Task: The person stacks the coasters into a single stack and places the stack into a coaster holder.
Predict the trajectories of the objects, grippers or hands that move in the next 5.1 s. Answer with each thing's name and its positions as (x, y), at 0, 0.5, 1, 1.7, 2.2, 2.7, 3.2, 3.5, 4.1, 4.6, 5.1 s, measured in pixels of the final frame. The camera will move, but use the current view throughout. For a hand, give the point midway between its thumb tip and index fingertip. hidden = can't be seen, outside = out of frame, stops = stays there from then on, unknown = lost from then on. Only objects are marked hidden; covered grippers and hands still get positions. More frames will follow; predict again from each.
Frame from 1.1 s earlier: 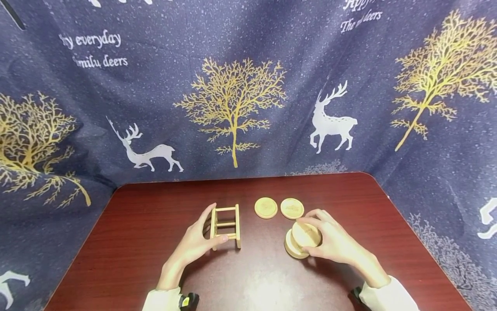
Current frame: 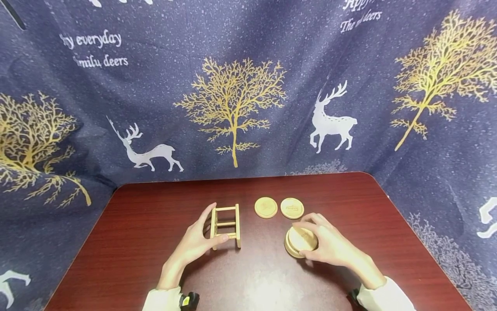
right hand: (297, 239) (295, 241) (295, 242) (293, 240) (294, 234) (296, 223) (296, 217) (295, 215) (296, 212) (294, 209) (293, 207)

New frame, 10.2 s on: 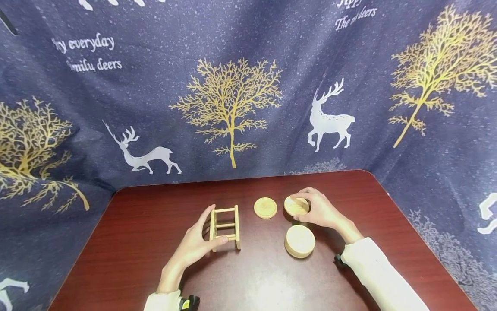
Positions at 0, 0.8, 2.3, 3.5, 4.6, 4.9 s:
round wooden coaster: (297, 206) (298, 207) (302, 220) (302, 232) (301, 237) (301, 237)
right hand: (292, 208) (294, 211) (298, 222) (298, 234) (298, 240) (296, 241)

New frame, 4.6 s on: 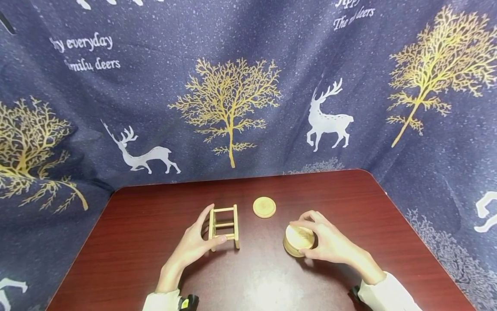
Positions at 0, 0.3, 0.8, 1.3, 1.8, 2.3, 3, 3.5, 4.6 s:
right hand: (296, 239) (295, 240) (295, 240) (293, 240) (292, 235) (290, 230) (282, 223) (276, 218) (264, 209)

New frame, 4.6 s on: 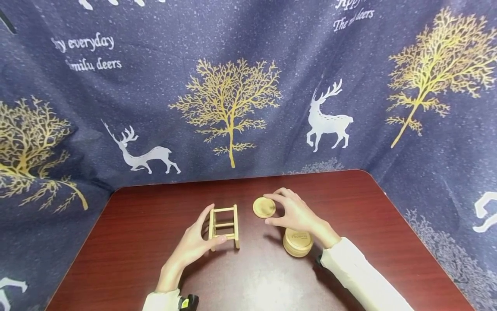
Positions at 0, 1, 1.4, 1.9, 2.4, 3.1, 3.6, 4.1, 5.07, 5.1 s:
right hand: (264, 209) (259, 209) (259, 212) (259, 214) (259, 214) (259, 215) (260, 218) (261, 219) (261, 215) (261, 215)

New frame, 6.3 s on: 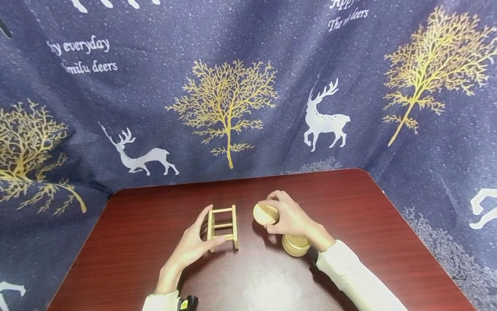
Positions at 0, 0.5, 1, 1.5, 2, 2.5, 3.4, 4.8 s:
round wooden coaster: (266, 213) (270, 215) (276, 217) (280, 218) (286, 220) (292, 222) (295, 227) (300, 232)
right hand: (262, 217) (266, 219) (273, 220) (276, 222) (282, 225) (287, 226) (291, 231) (297, 236)

